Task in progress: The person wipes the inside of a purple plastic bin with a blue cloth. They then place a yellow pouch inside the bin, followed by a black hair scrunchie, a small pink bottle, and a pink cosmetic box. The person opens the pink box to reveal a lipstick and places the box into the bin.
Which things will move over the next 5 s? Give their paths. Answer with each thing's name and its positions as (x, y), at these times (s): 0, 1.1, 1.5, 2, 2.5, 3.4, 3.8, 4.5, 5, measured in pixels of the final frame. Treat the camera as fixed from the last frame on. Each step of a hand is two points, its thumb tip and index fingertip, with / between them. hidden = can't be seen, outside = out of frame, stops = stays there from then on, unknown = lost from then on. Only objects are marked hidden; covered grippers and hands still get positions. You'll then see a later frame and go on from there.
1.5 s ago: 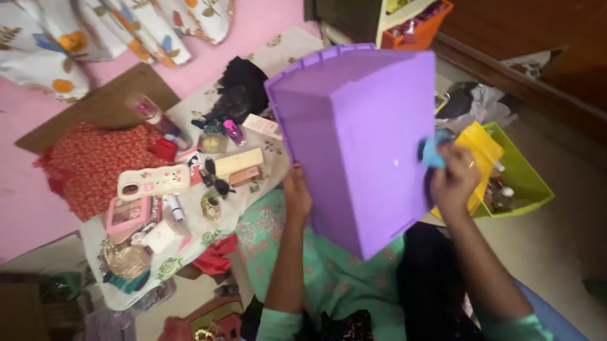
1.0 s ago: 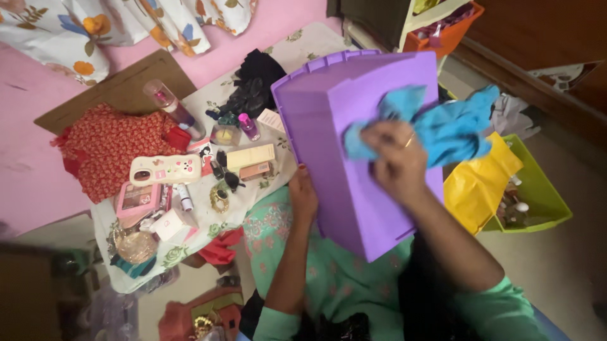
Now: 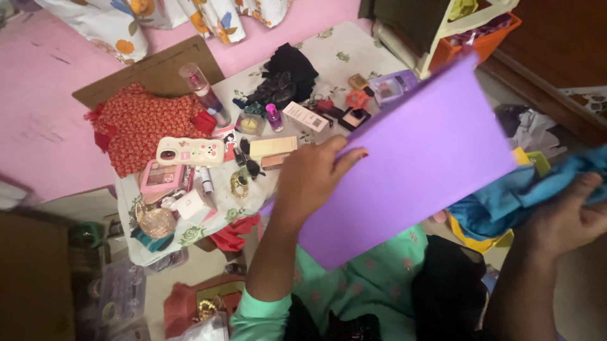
purple plastic bin: (398, 166) (372, 160) (383, 159) (383, 170) (375, 171) (371, 170) (371, 165) (400, 169) (400, 175)
blue cloth: (522, 197) (464, 157) (376, 205) (447, 180) (452, 134) (466, 137) (441, 89) (450, 169) (441, 193)
left hand: (363, 156)/(345, 155) (331, 158)/(311, 165) (317, 158)/(307, 173) (336, 165)/(319, 182) (336, 166)/(316, 183) (329, 165)/(310, 177) (302, 182)/(302, 167) (333, 169)/(313, 166) (365, 212)/(341, 202)
right hand: (584, 178)/(572, 178) (447, 153)/(432, 130) (351, 220)/(329, 200) (397, 155)/(390, 136) (423, 116)/(415, 105) (417, 105)/(407, 97) (447, 108)/(437, 100) (429, 177)/(446, 150) (437, 185)/(440, 178)

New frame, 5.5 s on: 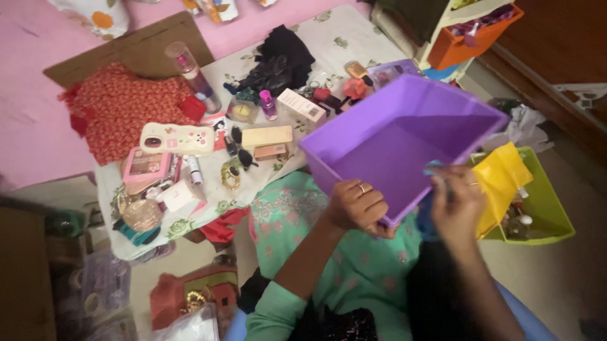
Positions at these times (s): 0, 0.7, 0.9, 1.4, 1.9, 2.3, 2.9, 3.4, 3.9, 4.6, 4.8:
purple plastic bin: (400, 147) (410, 138) (409, 136) (406, 132) (402, 132) (402, 129) (392, 125) (393, 124) (389, 123) stops
blue cloth: (429, 204) (420, 212) (412, 208) (401, 204) (393, 202) (412, 229) (404, 220) (368, 206) (356, 214) (370, 213) (348, 221)
left hand: (397, 217)/(369, 213) (404, 226)/(370, 210) (397, 230)/(361, 208) (377, 225)/(355, 205) (359, 208)/(350, 199) (356, 200)/(349, 197) (328, 185)/(326, 191) (336, 192)/(334, 193) stops
right hand: (438, 178)/(434, 170) (399, 219)/(416, 195) (398, 213)/(408, 192) (389, 206)/(395, 189) (381, 205)/(387, 185) (371, 225)/(361, 208) (361, 219)/(349, 201) (367, 195)/(371, 191) (354, 206)/(358, 203) (372, 189)/(376, 185) (349, 210)/(352, 205)

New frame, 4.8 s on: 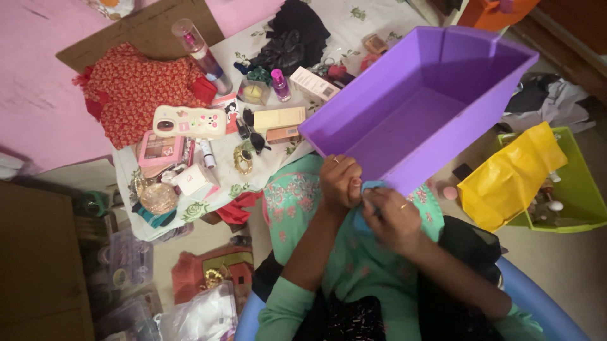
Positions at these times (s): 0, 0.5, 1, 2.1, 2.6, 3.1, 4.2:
blue cloth: (368, 207) (402, 214) (400, 207) (391, 218) (391, 208) (386, 219) (474, 190)
left hand: (360, 175)/(356, 175) (354, 176)/(351, 179) (353, 176)/(352, 177) (361, 179)/(359, 178) (362, 180)/(360, 178) (363, 179)/(360, 177) (390, 211)/(367, 196)
right hand: (369, 195)/(374, 191) (413, 167)/(405, 168) (402, 175)/(402, 169) (383, 188)/(384, 172) (375, 194)/(383, 173) (383, 187)/(382, 174) (479, 151)/(503, 123)

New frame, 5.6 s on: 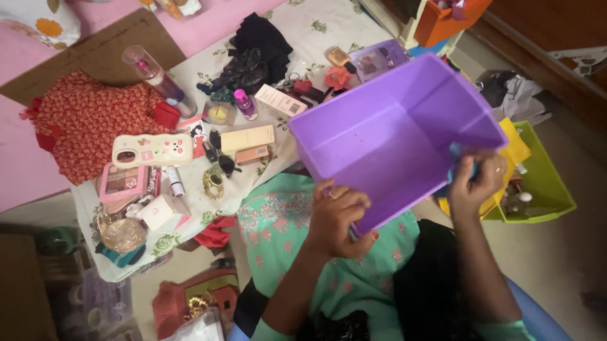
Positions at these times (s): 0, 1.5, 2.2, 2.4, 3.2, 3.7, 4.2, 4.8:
purple plastic bin: (396, 140) (418, 171) (421, 168) (431, 179) (448, 185) (406, 161) (416, 167) (401, 166)
blue cloth: (457, 166) (415, 163) (432, 164) (386, 166) (470, 196) (356, 188) (398, 177) (403, 136)
left hand: (372, 234)/(353, 228) (337, 191)/(334, 137) (329, 200)/(314, 148) (337, 203)/(339, 158) (339, 199)/(346, 157) (301, 200)/(281, 159) (320, 196)/(305, 150) (308, 192)/(287, 153)
right hand: (464, 155)/(466, 161) (377, 118)/(374, 115) (396, 121)/(395, 114) (336, 144)/(336, 135) (424, 193)/(420, 191) (335, 212)/(327, 199) (361, 192)/(354, 184) (407, 149)/(410, 134)

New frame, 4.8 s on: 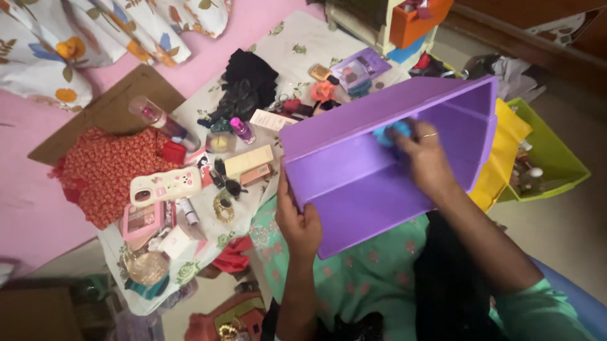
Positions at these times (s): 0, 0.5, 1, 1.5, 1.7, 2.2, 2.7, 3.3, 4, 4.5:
purple plastic bin: (391, 161) (394, 160) (387, 167) (383, 165) (391, 182) (397, 182) (353, 156) (359, 145) (356, 146) (360, 142)
blue cloth: (393, 134) (391, 154) (400, 179) (396, 158) (418, 167) (406, 184) (319, 183) (373, 140) (452, 184) (386, 191)
left hand: (306, 198)/(281, 163) (325, 203)/(313, 162) (327, 209)/(315, 168) (327, 212)/(313, 174) (310, 220)/(296, 178) (304, 206)/(289, 176) (275, 208)/(252, 184) (284, 203)/(263, 184) (307, 207)/(290, 181) (323, 211)/(324, 185)
right hand: (398, 146)/(399, 131) (400, 133)/(399, 125) (414, 171)/(402, 151) (410, 146)/(403, 130) (427, 160)/(423, 144) (410, 173)/(409, 163) (308, 227)/(294, 209) (361, 161)/(356, 149) (451, 159)/(451, 154) (362, 160)/(359, 140)

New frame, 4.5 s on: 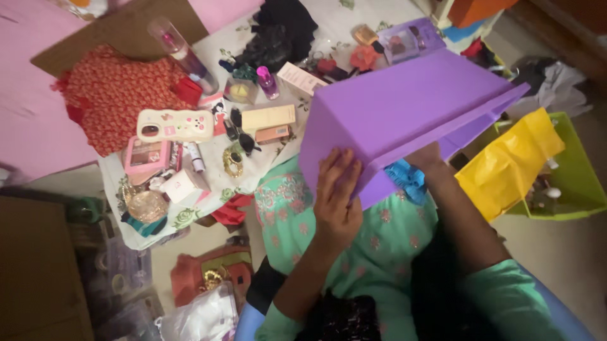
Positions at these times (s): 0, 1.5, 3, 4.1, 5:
purple plastic bin: (408, 123) (423, 135) (393, 104) (378, 117) (363, 133)
blue cloth: (408, 178) (447, 157) (464, 207) stops
flat yellow pouch: (507, 163) (507, 163) (603, 125) outside (433, 106)
left hand: (348, 190)/(357, 162) (330, 184)/(317, 159) (393, 192)/(384, 167) (402, 197)/(385, 189) (298, 178)/(293, 158)
right hand: (390, 140)/(392, 119) (443, 171)/(442, 160) (514, 184)/(528, 189) (566, 124)/(568, 113) (449, 166)/(442, 141)

